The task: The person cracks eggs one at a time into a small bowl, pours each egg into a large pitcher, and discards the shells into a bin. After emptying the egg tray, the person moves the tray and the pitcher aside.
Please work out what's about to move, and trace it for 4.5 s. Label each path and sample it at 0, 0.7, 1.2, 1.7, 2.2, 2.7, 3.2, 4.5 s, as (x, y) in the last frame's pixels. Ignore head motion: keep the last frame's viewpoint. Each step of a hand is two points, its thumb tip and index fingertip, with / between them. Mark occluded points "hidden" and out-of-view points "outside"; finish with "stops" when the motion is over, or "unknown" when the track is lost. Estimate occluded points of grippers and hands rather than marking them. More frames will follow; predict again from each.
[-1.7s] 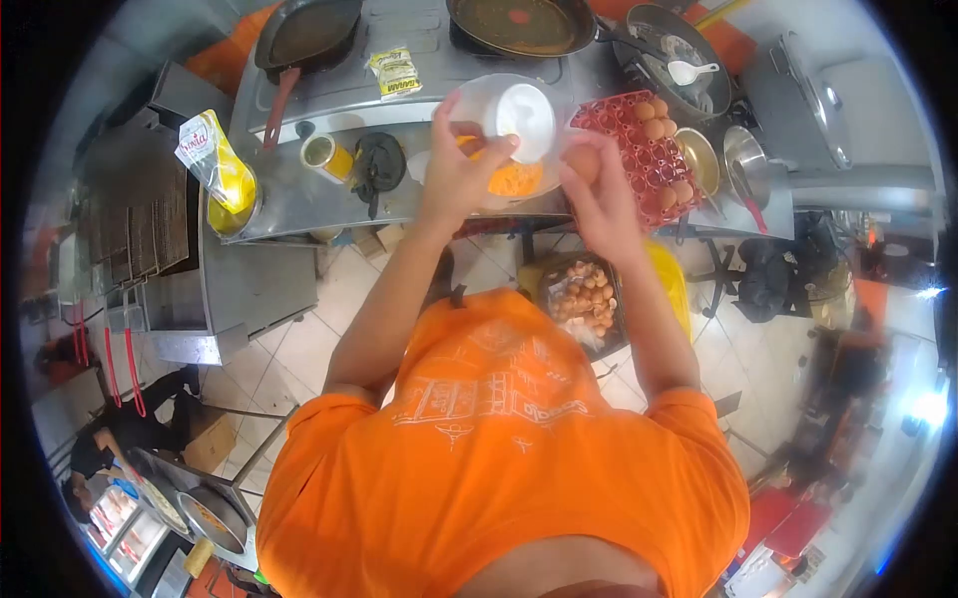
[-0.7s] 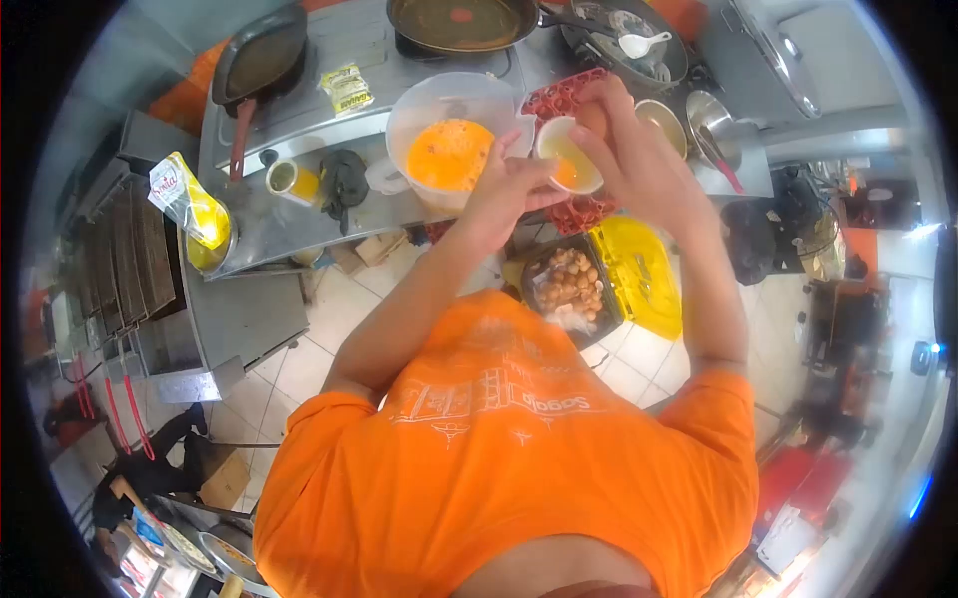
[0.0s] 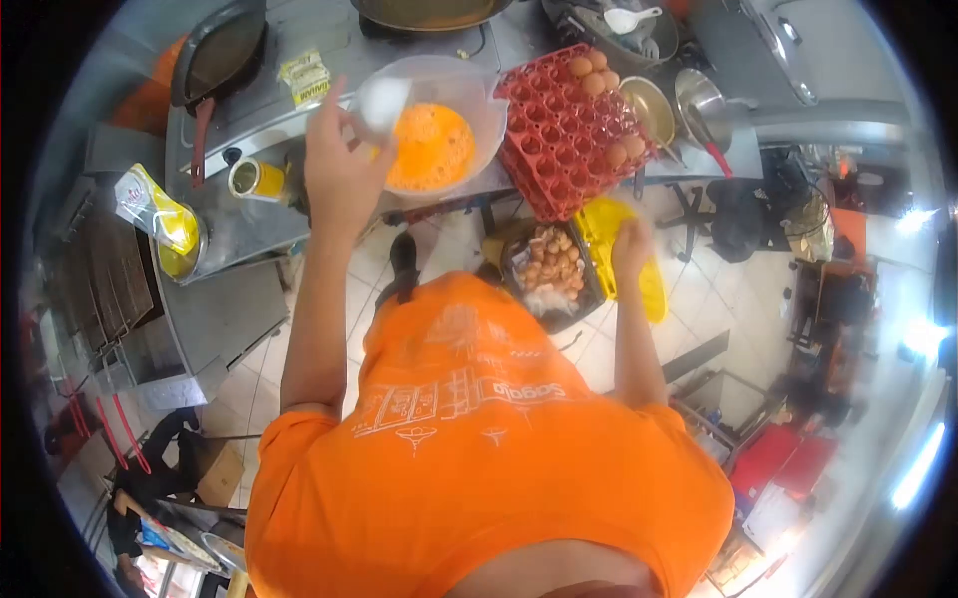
small white bowl: (382, 103) (381, 118) (416, 107) (502, 120) (530, 127) (557, 135) (548, 117) (365, 107)
brown egg: (593, 85) (586, 84) (466, 177) (520, 106) (545, 100) (577, 92) (602, 210) hidden
left hand: (394, 135)/(342, 78) (393, 147)/(321, 99) (420, 128)/(352, 92) (485, 129)/(447, 96) unknown
right hand: (625, 221)/(624, 216) (570, 89)/(588, 73) (470, 166)/(470, 135) (505, 113)/(524, 72) (531, 106)/(551, 73) (566, 91)/(581, 66) (591, 202)/(604, 182) (596, 54)/(601, 46)

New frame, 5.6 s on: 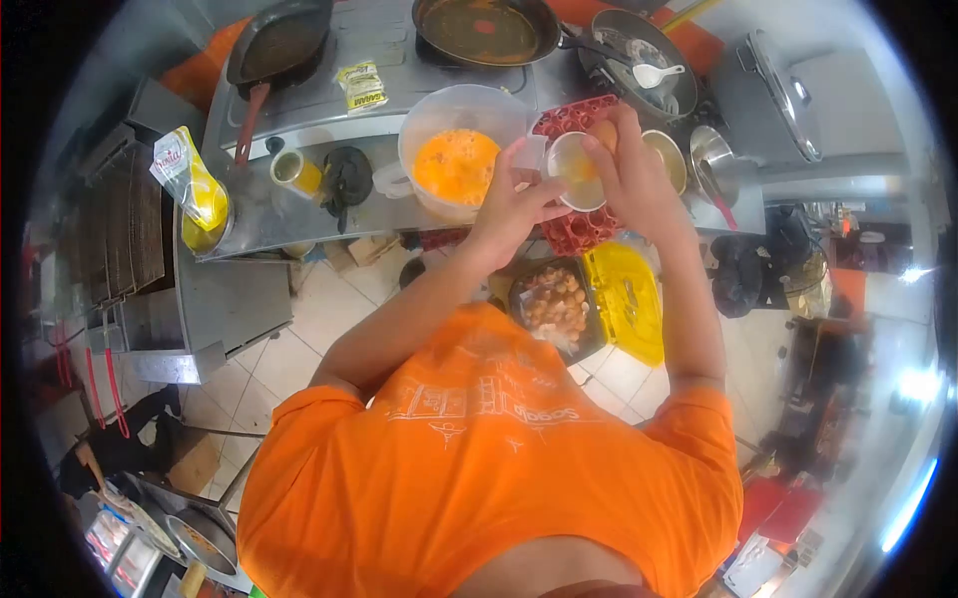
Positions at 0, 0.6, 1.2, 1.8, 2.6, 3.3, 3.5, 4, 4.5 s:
small white bowl: (579, 170) (517, 133) (451, 125) (428, 119) (542, 150) (579, 158) (584, 161) (562, 144) (445, 123)
brown egg: (602, 136) (587, 270) hidden hidden hidden hidden hidden hidden hidden
brown egg: (623, 111) (623, 111) (623, 111) (610, 107) (570, 147) (592, 127) (599, 124) (632, 226) hidden
left hand: (561, 176)/(526, 140) (499, 149)/(473, 123) (457, 157)/(418, 99) (443, 150)/(378, 101) (528, 160)/(485, 122) (563, 167)/(527, 134) (565, 168)/(531, 137) (546, 155)/(521, 130) (458, 153)/(412, 94)
right hand: (592, 136)/(604, 118) (577, 277)/(581, 250) (641, 140)/(642, 137) (599, 112)/(602, 96) (557, 154)/(561, 121) (581, 128)/(594, 112) (589, 125)/(606, 114) (623, 224)/(631, 202) (617, 262)/(620, 255)

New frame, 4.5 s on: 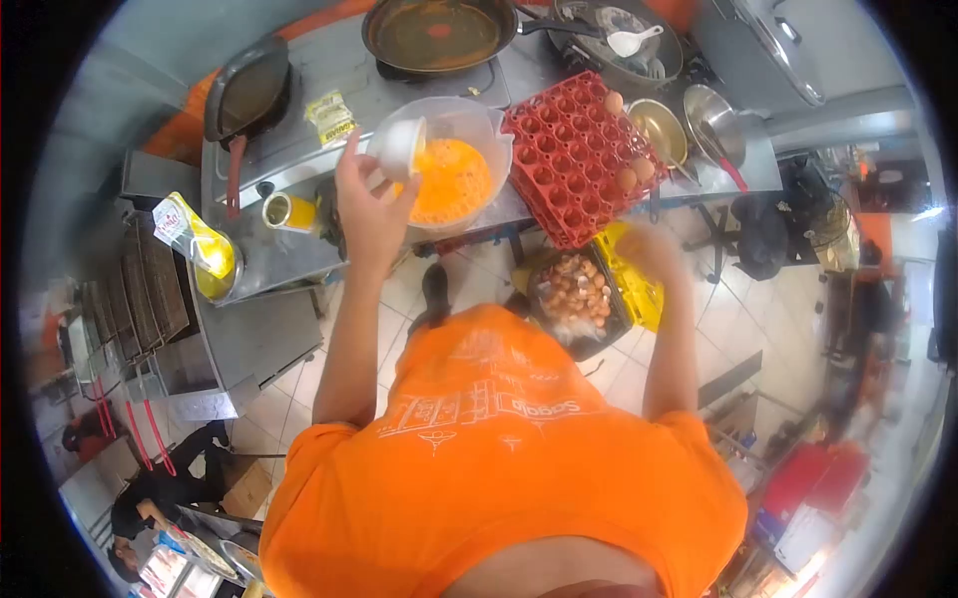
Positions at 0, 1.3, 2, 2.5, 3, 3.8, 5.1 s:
small white bowl: (398, 148) (472, 156) (549, 173) (596, 192) (513, 137) (392, 143) (608, 194)
brown egg: (612, 102) (505, 149) (543, 125) (655, 209) hidden hidden hidden
brown egg: (626, 178) (626, 178) (626, 178) (626, 178) (626, 178) (559, 185) (654, 182)
left hand: (418, 175)/(359, 128) (453, 171)/(418, 144) (524, 182)/(496, 147) (580, 197)/(557, 163) (483, 151)/(481, 124) (408, 169)/(340, 130) (586, 198)/(566, 164)
right hand: (616, 249)/(619, 241) (489, 163)/(488, 130) (532, 132)/(551, 110) (649, 204)/(659, 185) (621, 285)/(633, 271) (544, 188)/(549, 161) (641, 188)/(652, 161)

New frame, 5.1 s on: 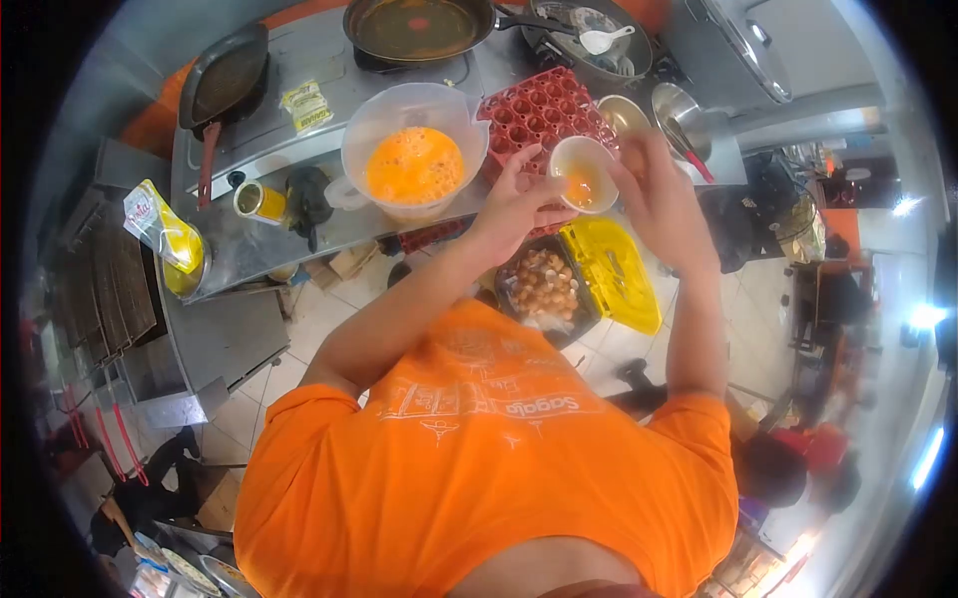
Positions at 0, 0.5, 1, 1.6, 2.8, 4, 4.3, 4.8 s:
small white bowl: (584, 175) (413, 122) (375, 134) (392, 133) (548, 153) (397, 124) (388, 131) (265, 279)
red plastic egg tray: (548, 139) (548, 139) (548, 139) (548, 139) (548, 139) (558, 154) (557, 154) (627, 187)
brown egg: (612, 159) (612, 159) (615, 153) (466, 184) (558, 125) hidden hidden hidden
left hand: (563, 177)/(541, 148) (402, 144)/(351, 106) (390, 164)/(325, 118) (397, 152)/(331, 119) (528, 161)/(487, 133) (404, 151)/(350, 93) (404, 159)/(336, 110) (261, 310)/(256, 285)
right hand: (619, 163)/(630, 139) (603, 212)/(621, 196) (609, 159)/(622, 130) (465, 195)/(459, 156) (554, 125)/(559, 102) (588, 186)/(591, 188) (587, 174)/(595, 175) (670, 241)/(675, 234)

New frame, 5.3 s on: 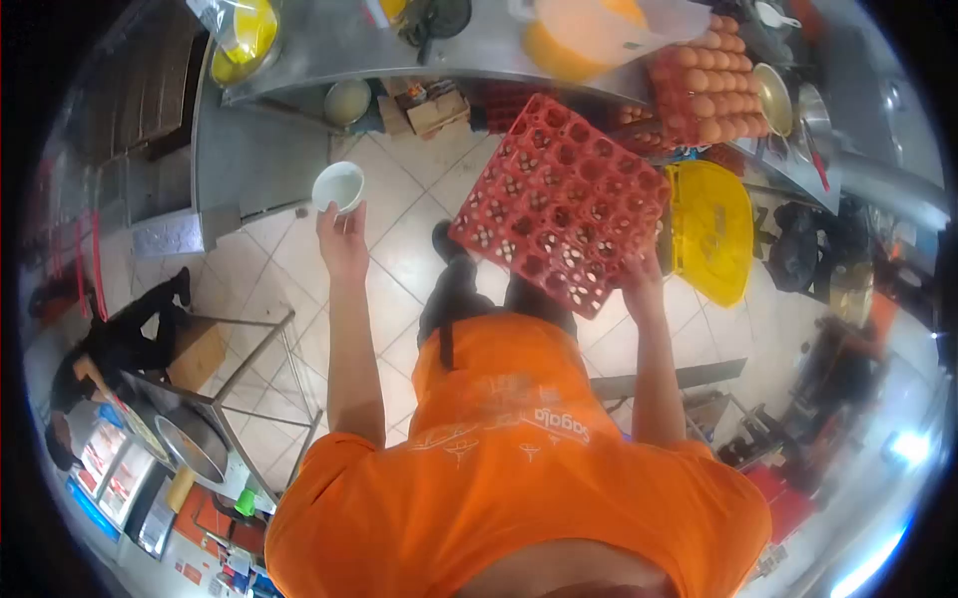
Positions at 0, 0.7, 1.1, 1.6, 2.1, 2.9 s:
small white bowl: (338, 188) (413, 199) (409, 210) (425, 167) (442, 185) (433, 180)
red plastic egg tray: (561, 203) (540, 108) (514, 105) (514, 105) (509, 97) (540, 104)
left hand: (330, 202)/(332, 192) (409, 208)/(393, 208) (407, 218)/(392, 220) (421, 177)/(402, 175) (439, 192)/(432, 190) (429, 188)/(420, 186)
right hand: (627, 252)/(636, 245) (552, 126)/(561, 127) (508, 172)/(508, 176) (523, 155)/(523, 159) (536, 96)/(556, 98) (551, 138)/(549, 129)

